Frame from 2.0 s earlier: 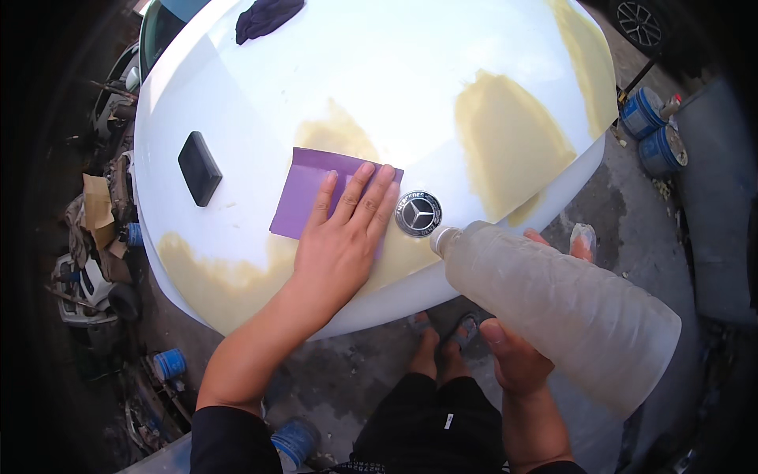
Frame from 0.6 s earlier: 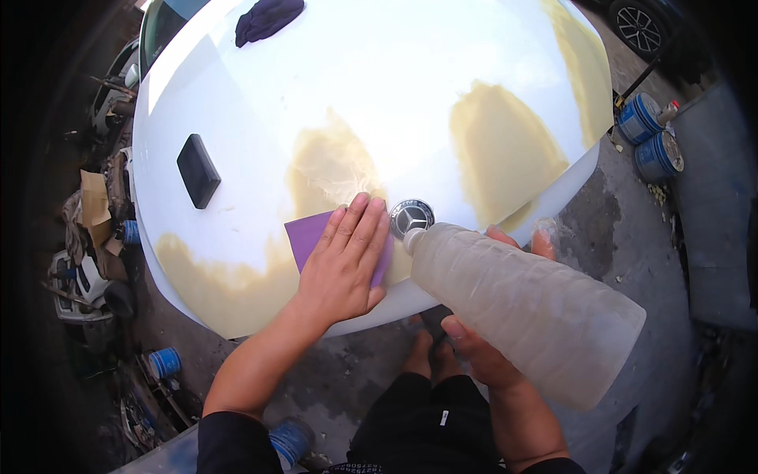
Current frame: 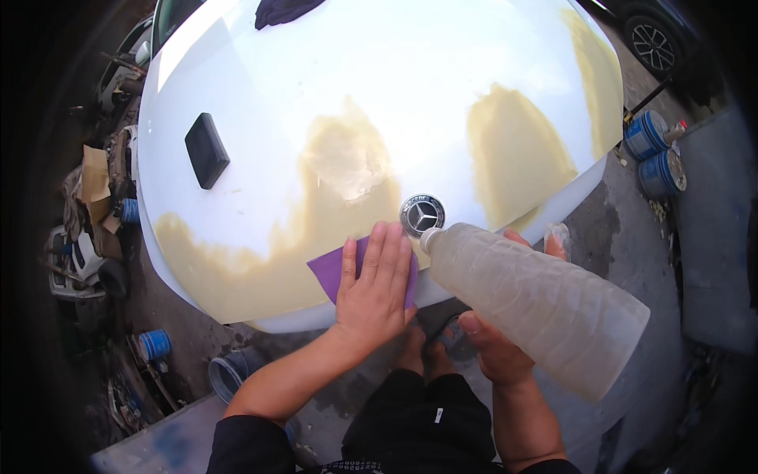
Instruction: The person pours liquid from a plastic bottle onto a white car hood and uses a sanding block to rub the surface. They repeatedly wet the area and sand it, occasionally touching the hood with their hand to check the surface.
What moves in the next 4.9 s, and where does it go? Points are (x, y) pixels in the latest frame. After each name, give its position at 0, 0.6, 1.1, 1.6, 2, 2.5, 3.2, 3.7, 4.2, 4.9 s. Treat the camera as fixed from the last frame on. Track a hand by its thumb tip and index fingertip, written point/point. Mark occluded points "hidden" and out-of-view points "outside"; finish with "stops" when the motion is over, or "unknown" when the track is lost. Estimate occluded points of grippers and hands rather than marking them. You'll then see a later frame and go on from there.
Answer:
purple sandpaper sheet: (366, 277) (369, 281) (348, 237) (340, 230) (335, 222) (345, 207) (359, 260) (361, 270) (366, 260) (246, 202)
translucent plastic water bottle: (539, 303) (547, 309) (545, 300) (550, 258) (543, 269) (545, 271) (546, 274) (552, 277) (556, 282) (570, 280)
left hand: (406, 298)/(400, 240) (408, 300)/(407, 245) (388, 254)/(390, 199) (366, 268)/(394, 211) (359, 267)/(393, 212) (378, 244)/(399, 189) (400, 278)/(399, 223) (399, 278)/(388, 222) (408, 270)/(397, 216) (383, 244)/(381, 238)
right hand: (449, 319)/(549, 238) (470, 329)/(548, 244) (459, 317)/(551, 224) (473, 282)/(568, 202) (468, 295)/(552, 208) (460, 293)/(555, 209) (468, 308)/(554, 210) (473, 315)/(562, 216) (486, 322)/(571, 223) (492, 313)/(591, 221)

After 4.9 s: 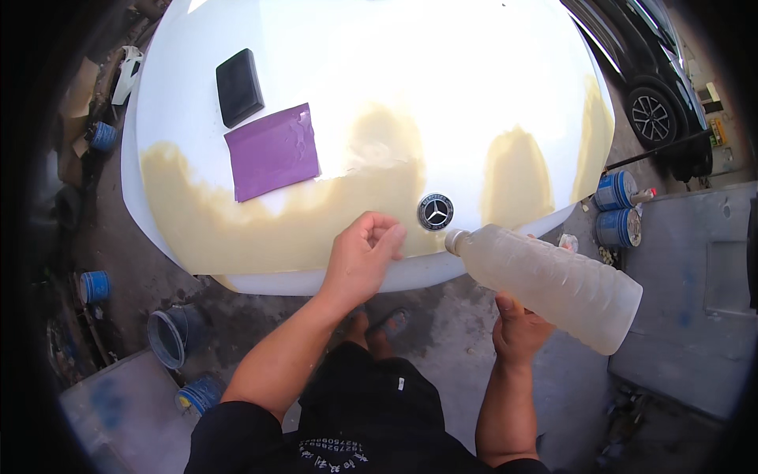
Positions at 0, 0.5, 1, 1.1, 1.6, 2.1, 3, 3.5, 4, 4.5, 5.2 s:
translucent plastic water bottle: (550, 284) (574, 296) (555, 287) (553, 285) (553, 285) (539, 254) (537, 268) (559, 260) (595, 257) (603, 253) (585, 213)
left hand: (399, 227)/(392, 222) (427, 214)/(456, 225) (429, 214)/(458, 222) (429, 215)/(458, 222) (430, 213)/(460, 217) (429, 264)/(432, 227) (434, 214)/(446, 154) (428, 214)/(444, 157) (437, 112)/(419, 64) (432, 106)/(419, 59) (414, 182)/(410, 123)
right hand: (496, 297)/(568, 249) (520, 312)/(594, 265) (493, 304)/(578, 245) (488, 302)/(576, 243) (481, 296)/(574, 241) (470, 269)/(556, 210) (466, 279)/(550, 222) (493, 265)/(561, 220) (531, 253)/(571, 224) (547, 251)/(596, 221) (515, 215)/(556, 182)

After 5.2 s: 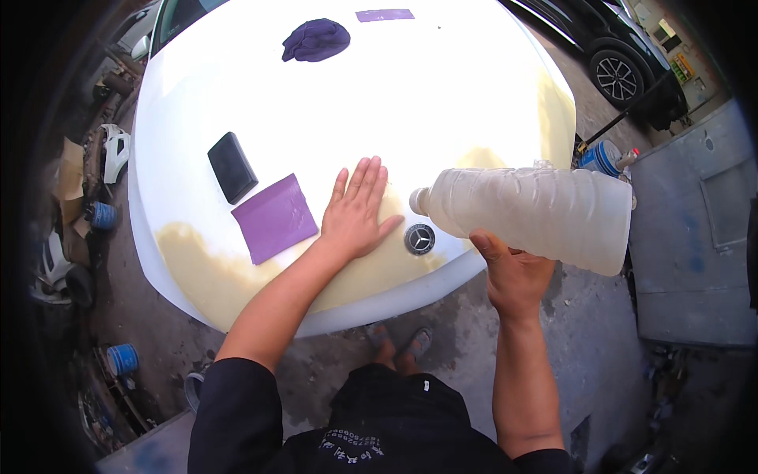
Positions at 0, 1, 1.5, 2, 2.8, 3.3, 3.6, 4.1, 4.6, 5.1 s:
purple sandpaper sheet: (275, 218) (275, 218) (275, 218) (275, 218) (275, 218) (275, 218) (275, 218) (275, 218) (274, 216) (254, 193)
translucent plastic water bottle: (526, 214) (521, 226) (518, 253) (521, 263) (529, 283) (532, 287) (538, 289) (536, 292) (540, 288) (524, 277)
left hand: (397, 217)/(381, 168) (402, 151)/(379, 113) (399, 287)/(401, 241) (418, 253)/(410, 200) (428, 231)/(410, 180) (438, 313)/(418, 268) (421, 262)/(389, 218) (442, 304)/(414, 263) (320, 239)/(298, 190) (240, 195)/(242, 200)
right hand: (467, 233)/(496, 196) (464, 248)/(491, 214) (462, 278)/(529, 209) (466, 288)/(528, 223) (477, 304)/(541, 241) (484, 310)/(542, 246) (491, 313)/(551, 251) (490, 318)/(542, 253) (497, 311)/(550, 253) (475, 297)/(537, 248)

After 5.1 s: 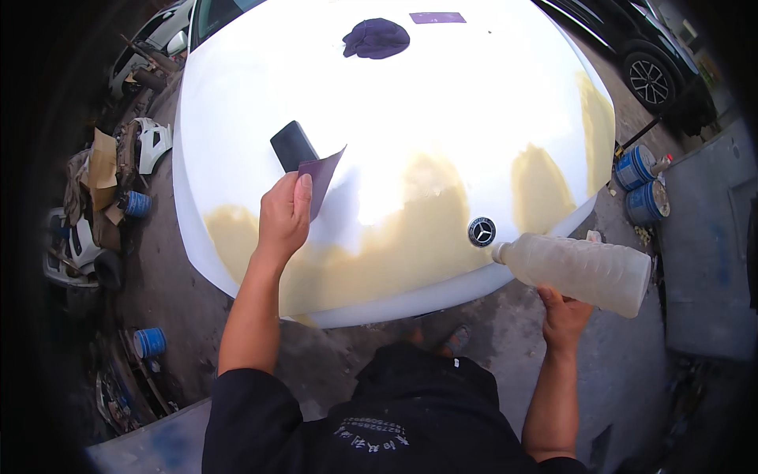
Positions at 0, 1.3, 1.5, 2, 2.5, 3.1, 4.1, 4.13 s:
purple sandpaper sheet: (320, 180) (427, 267) (429, 264) (425, 253) (422, 247) (423, 245) (431, 262) (435, 269)
translucent plastic water bottle: (576, 269) (599, 290) (599, 286) (592, 281) (594, 284) (595, 284) (588, 255) (588, 254)
left hand: (308, 180)/(307, 186) (452, 276)/(447, 240) (458, 275)/(449, 240) (446, 261)/(449, 230) (442, 258)/(449, 228) (444, 255)/(448, 225) (453, 269)/(455, 238) (453, 269)/(455, 238)
right hand: (534, 285)/(587, 243) (573, 310)/(602, 267) (573, 305)/(605, 260) (563, 300)/(590, 257) (568, 304)/(592, 261) (566, 305)/(588, 262) (545, 282)/(553, 256) (542, 284)/(554, 255)

